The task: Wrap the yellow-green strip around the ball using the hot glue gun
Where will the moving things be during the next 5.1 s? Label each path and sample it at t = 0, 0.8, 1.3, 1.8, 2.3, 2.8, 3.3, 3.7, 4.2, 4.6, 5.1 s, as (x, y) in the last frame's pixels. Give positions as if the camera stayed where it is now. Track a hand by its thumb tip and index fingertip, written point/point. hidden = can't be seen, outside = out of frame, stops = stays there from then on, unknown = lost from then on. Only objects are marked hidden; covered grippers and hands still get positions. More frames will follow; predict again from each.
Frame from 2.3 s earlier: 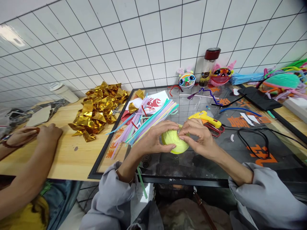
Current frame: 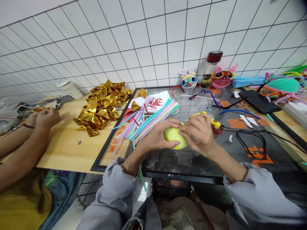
yellow hot glue gun: (208, 119) (208, 119) (208, 119) (208, 119) (208, 119) (208, 119) (208, 119) (208, 119) (203, 117) (201, 117) (201, 110)
left hand: (179, 143)/(182, 129) (180, 144)/(181, 129) (180, 145)/(181, 129) (179, 145)/(181, 129) (178, 145)/(180, 130) (179, 146)/(182, 130) (179, 147)/(181, 131) (179, 145)/(181, 131) (176, 141)/(176, 127) (175, 139)/(169, 129) (175, 139)/(175, 130)
right hand: (181, 130)/(179, 132) (181, 131)/(182, 136) (180, 131)/(182, 132) (182, 131)/(181, 133) (183, 132)/(181, 132) (181, 132)/(181, 134) (180, 130)/(181, 133) (179, 128)/(180, 132) (197, 116)/(207, 116) (201, 121)/(206, 121) (201, 119)/(203, 112)

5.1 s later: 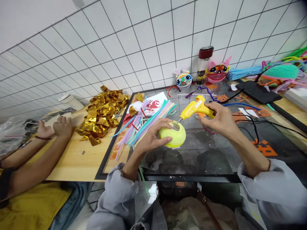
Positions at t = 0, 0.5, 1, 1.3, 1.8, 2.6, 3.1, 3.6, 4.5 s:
left hand: (173, 140)/(172, 130) (172, 141)/(171, 124) stops

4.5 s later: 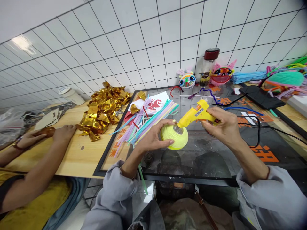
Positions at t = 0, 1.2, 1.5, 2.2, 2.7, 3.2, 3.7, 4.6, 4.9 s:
yellow hot glue gun: (197, 113) (197, 112) (198, 112) (203, 115) (206, 117) stops
right hand: (201, 120)/(200, 116) (201, 119)/(200, 115) (200, 118)/(200, 114) (202, 119)/(208, 118) (183, 126)/(179, 128) (180, 130)/(178, 131) (183, 130)/(179, 134) (183, 135)/(178, 137) (179, 141)/(178, 137)

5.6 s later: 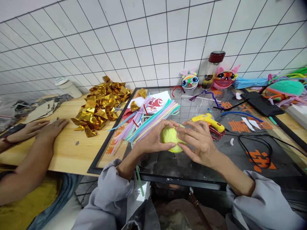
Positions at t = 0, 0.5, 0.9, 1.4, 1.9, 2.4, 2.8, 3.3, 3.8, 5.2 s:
left hand: (176, 146)/(173, 130) (176, 146)/(177, 132) (177, 146)/(180, 133) (175, 146)/(179, 134) (175, 146)/(180, 136) (174, 144)/(178, 133) (173, 144)/(175, 134) (177, 154)/(174, 138) (172, 147)/(167, 132) (175, 151)/(170, 136)
right hand: (180, 143)/(178, 140) (180, 143)/(176, 140) (181, 142)/(176, 138) (179, 142)/(178, 139) (179, 142)/(176, 139) (182, 141)/(180, 141) (185, 138)/(182, 134) (178, 144)/(177, 132) (174, 148)/(175, 129) (174, 140)/(167, 128)

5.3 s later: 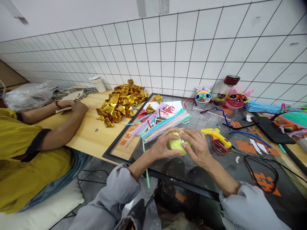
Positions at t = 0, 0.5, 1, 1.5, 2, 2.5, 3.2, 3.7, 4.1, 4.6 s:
yellow-green wrapped ball: (178, 142) (179, 143) (180, 142) (180, 141) (185, 140) stops
left hand: (182, 155)/(181, 140) (183, 154)/(182, 141) (182, 153)/(183, 141) (182, 156)/(181, 137) (185, 153)/(185, 136) (185, 153)/(188, 135) (186, 156)/(189, 137) stops
right hand: (182, 144)/(178, 134) (182, 144)/(178, 135) (181, 145)/(179, 135) (178, 150)/(180, 132) (179, 147)/(184, 131) (188, 142)/(186, 131) (197, 134)/(186, 130) (199, 132)/(189, 127) (197, 134)/(189, 132) (194, 136)/(185, 131)

